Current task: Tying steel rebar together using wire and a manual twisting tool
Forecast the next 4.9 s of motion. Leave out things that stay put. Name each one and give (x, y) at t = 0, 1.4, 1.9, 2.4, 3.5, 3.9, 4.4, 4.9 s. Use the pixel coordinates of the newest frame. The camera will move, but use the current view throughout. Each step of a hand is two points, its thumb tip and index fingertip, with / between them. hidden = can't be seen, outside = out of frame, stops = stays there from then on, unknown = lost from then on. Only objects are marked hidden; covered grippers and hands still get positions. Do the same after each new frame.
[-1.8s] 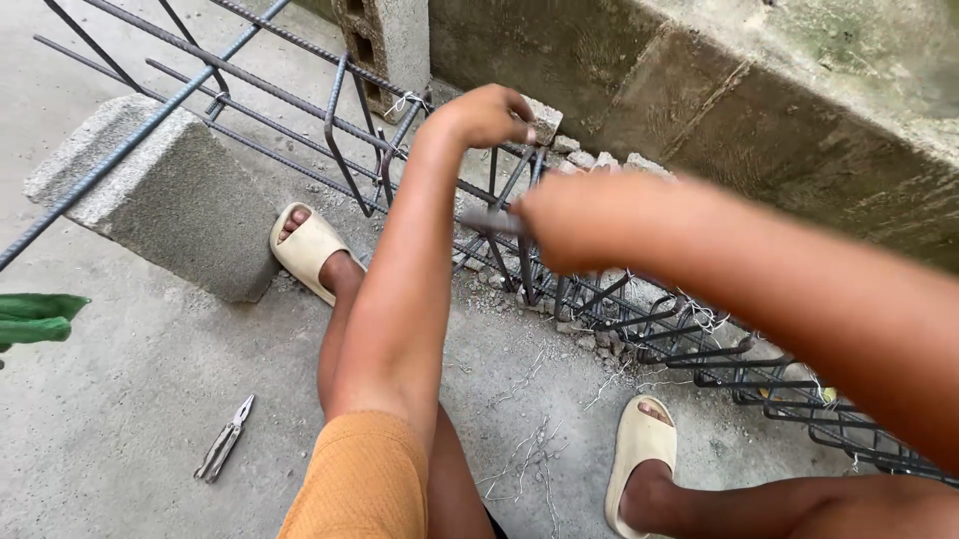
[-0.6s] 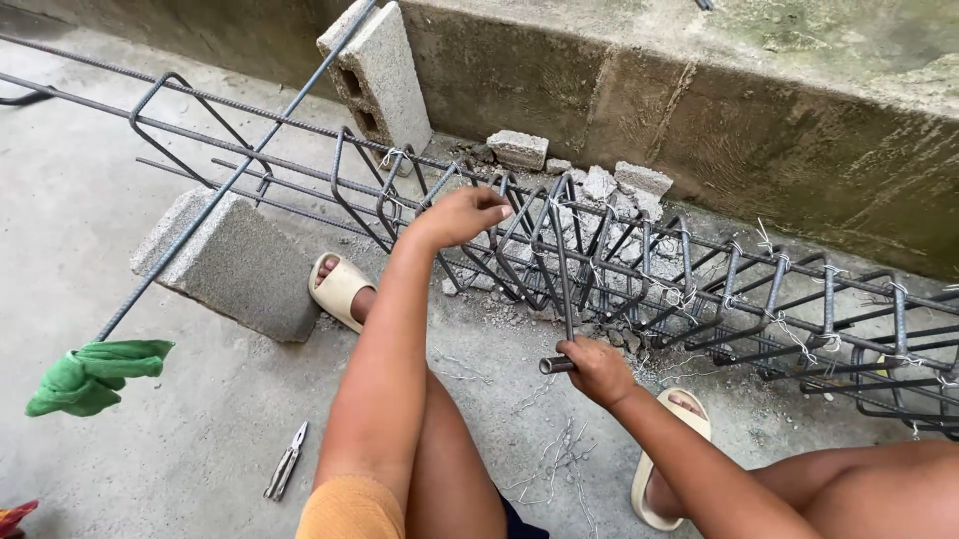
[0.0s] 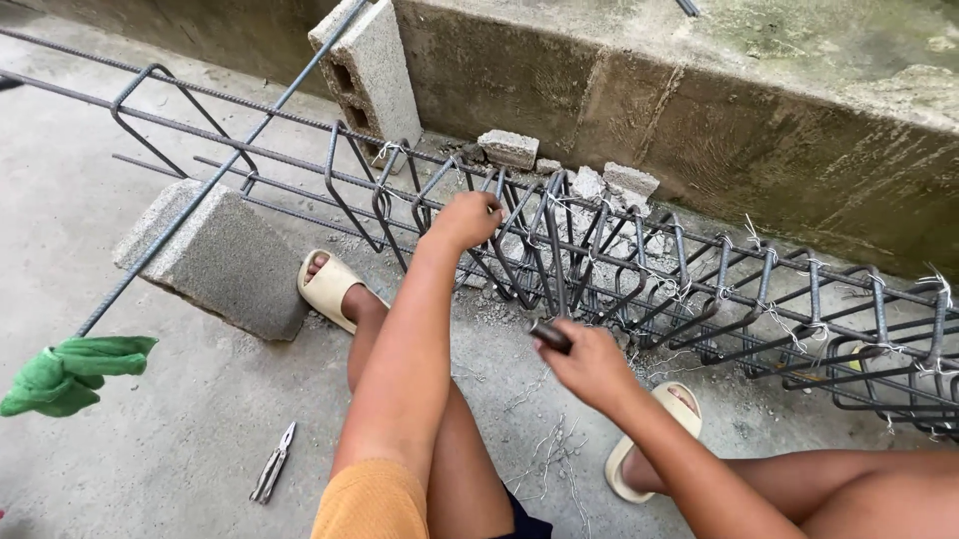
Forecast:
T-handled metal wire twisting hook: (560, 292) (616, 260) (610, 276) (648, 249) (632, 222) (685, 255) (667, 220) (617, 187)
left hand: (499, 212)/(498, 214) (494, 210)/(494, 214) (495, 215)/(493, 218) (491, 210)/(490, 208) (517, 215)/(510, 220) (532, 218)/(523, 222) stops
right hand: (540, 353)/(545, 345) (638, 301)/(634, 292) (628, 317)/(624, 300) (662, 304)/(661, 295) (681, 283)/(654, 257) (766, 310)/(716, 275) (708, 256)/(698, 240) (648, 178)/(646, 174)

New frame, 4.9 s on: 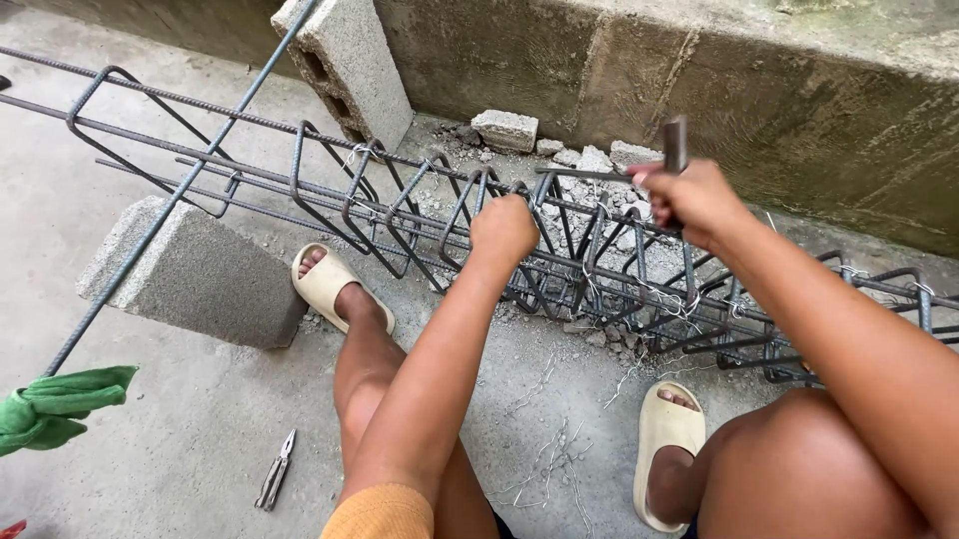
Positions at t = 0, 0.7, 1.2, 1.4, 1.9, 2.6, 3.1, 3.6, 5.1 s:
T-handled metal wire twisting hook: (614, 177) (656, 139) (610, 195) (663, 104) (649, 140) (692, 185) (703, 186) (722, 211) (726, 213)
left hand: (520, 222)/(510, 223) (524, 224)/(514, 227) (521, 227)/(513, 230) (520, 229)/(512, 233) (528, 222)/(510, 230) (501, 206)/(484, 215) (481, 206)/(479, 172) (475, 207)/(476, 177) (499, 201)/(488, 209)
right hand: (649, 165)/(647, 159) (624, 166)/(627, 145) (619, 191)/(612, 185) (657, 131)/(659, 107) (626, 166)/(624, 142) (731, 195)/(716, 183) (751, 202)/(740, 180) (778, 225)/(764, 197) (785, 228)/(775, 198)

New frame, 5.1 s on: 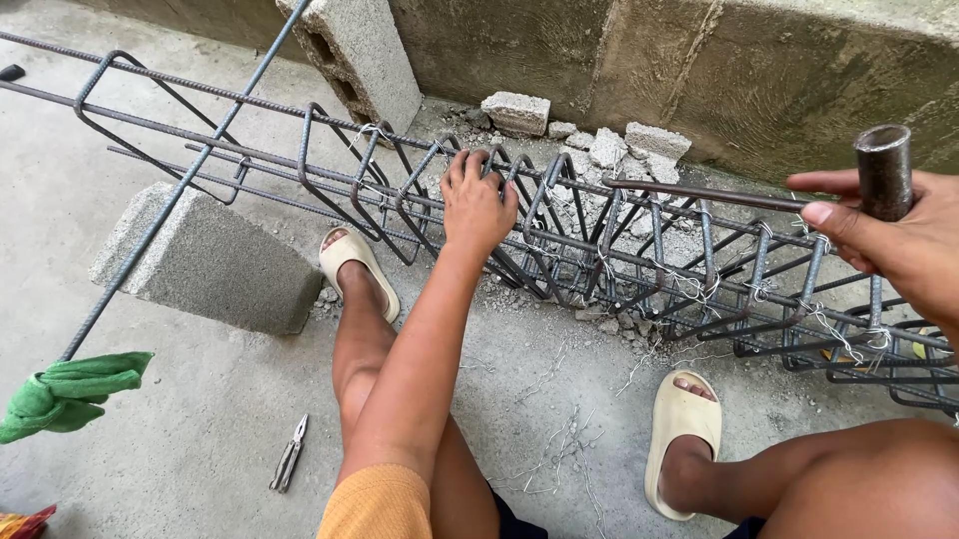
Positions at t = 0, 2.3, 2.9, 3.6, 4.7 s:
T-handled metal wire twisting hook: (749, 199) (772, 354) (757, 382) (779, 373) (634, 404)
short piece of silver tie wire: hidden hidden hidden (527, 489) (593, 270)
left hand: (508, 187)/(496, 195) (479, 380)/(476, 384) (535, 446)/(526, 448) (527, 480)/(516, 488) (597, 281)/(589, 270)
right hand: (814, 215)/(803, 182) (820, 394)/(768, 329) (817, 419)/(755, 334) (816, 403)/(773, 350) (640, 393)/(623, 389)

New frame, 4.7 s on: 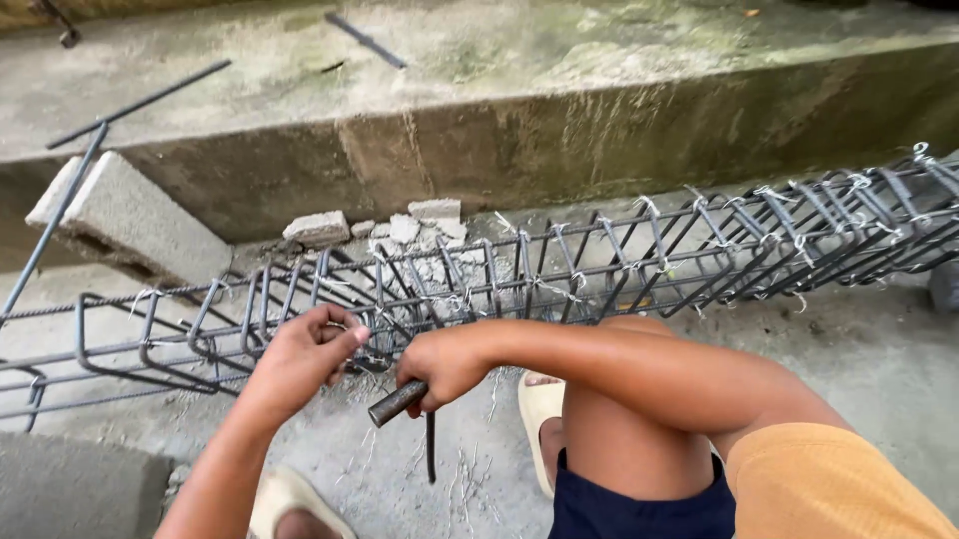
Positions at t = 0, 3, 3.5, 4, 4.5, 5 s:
T-handled metal wire twisting hook: (429, 419) (427, 298) (430, 296) (436, 301) (443, 277) (445, 307)
short piece of silver tie wire: (360, 331) hidden hidden hidden (431, 298) (439, 288)
right hand: (428, 408)/(418, 412) (448, 300)/(442, 285) (453, 284)/(448, 278) (450, 304)/(453, 292) (466, 283)/(466, 270) (454, 274)/(455, 273)

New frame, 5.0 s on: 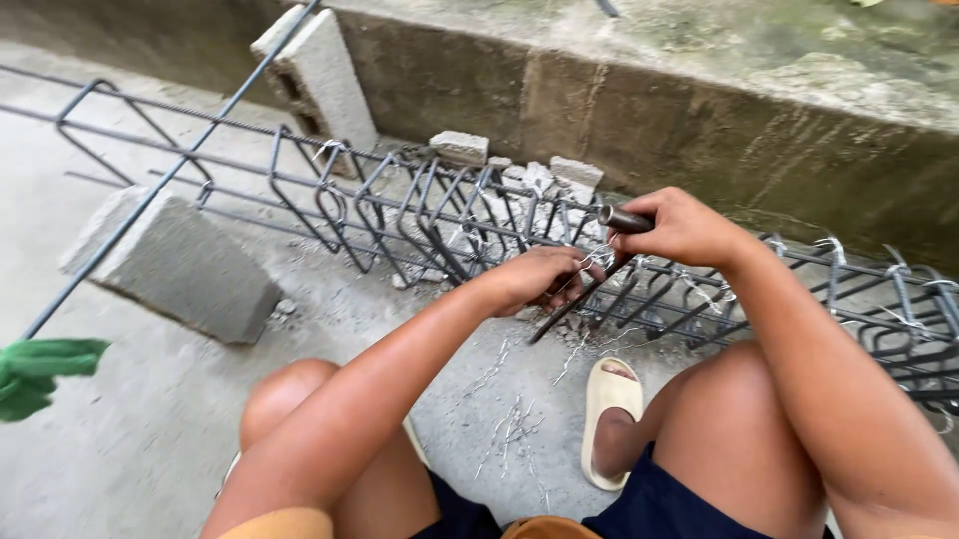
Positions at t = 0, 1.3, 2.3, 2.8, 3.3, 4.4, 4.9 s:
T-handled metal wire twisting hook: (596, 281) (584, 237) (549, 332) (657, 299) (656, 352) (670, 353) (656, 360)
short piece of silver tie wire: (595, 260) (560, 214) (535, 217) hidden hidden hidden (457, 177)
left hand: (576, 264)/(596, 269) (539, 249)/(540, 242) (513, 210)/(532, 206) (422, 173)/(420, 166) (446, 167)/(445, 170) (448, 170)/(449, 171) (463, 190)/(457, 188)
right hand: (620, 252)/(620, 252) (601, 244)/(596, 242) (550, 303)/(563, 233) (671, 291)/(665, 231) (684, 352)/(648, 289) (689, 357)/(680, 340) (674, 360)/(667, 342)

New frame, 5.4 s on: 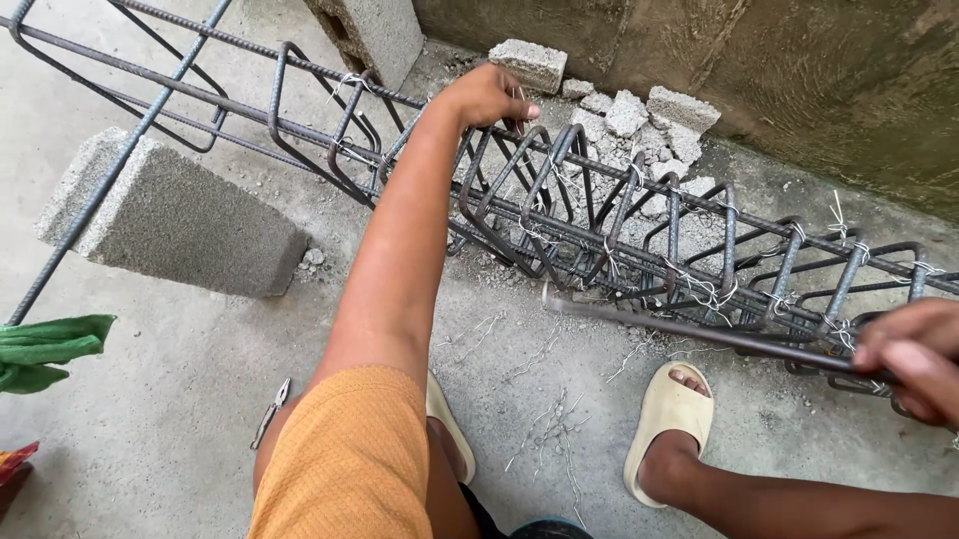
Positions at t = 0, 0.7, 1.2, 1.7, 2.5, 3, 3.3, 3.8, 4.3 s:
T-handled metal wire twisting hook: (749, 343) (648, 199) (652, 163) (685, 134) (684, 124) (689, 132) (691, 138) (686, 144) (668, 137)
short piece of silver tie wire: (524, 102) (530, 112) (534, 130) (536, 137) (537, 130) (534, 124) (535, 122) (538, 105) (542, 113)
left hand: (540, 112)/(523, 114) (542, 99)/(526, 114) (513, 159)/(536, 111) (536, 172)/(533, 103) (534, 140)/(536, 119) (523, 121)/(546, 112) (529, 112)/(538, 108) (529, 113)/(527, 114) (538, 116)/(531, 115)
right hand: (893, 355)/(870, 355) (709, 188)/(721, 219) (738, 94)/(745, 138) (786, 49)/(788, 96) (786, 51)/(783, 89) (799, 75)/(799, 126) (797, 96)/(796, 119) (789, 119)/(785, 132) (783, 106)/(765, 116)

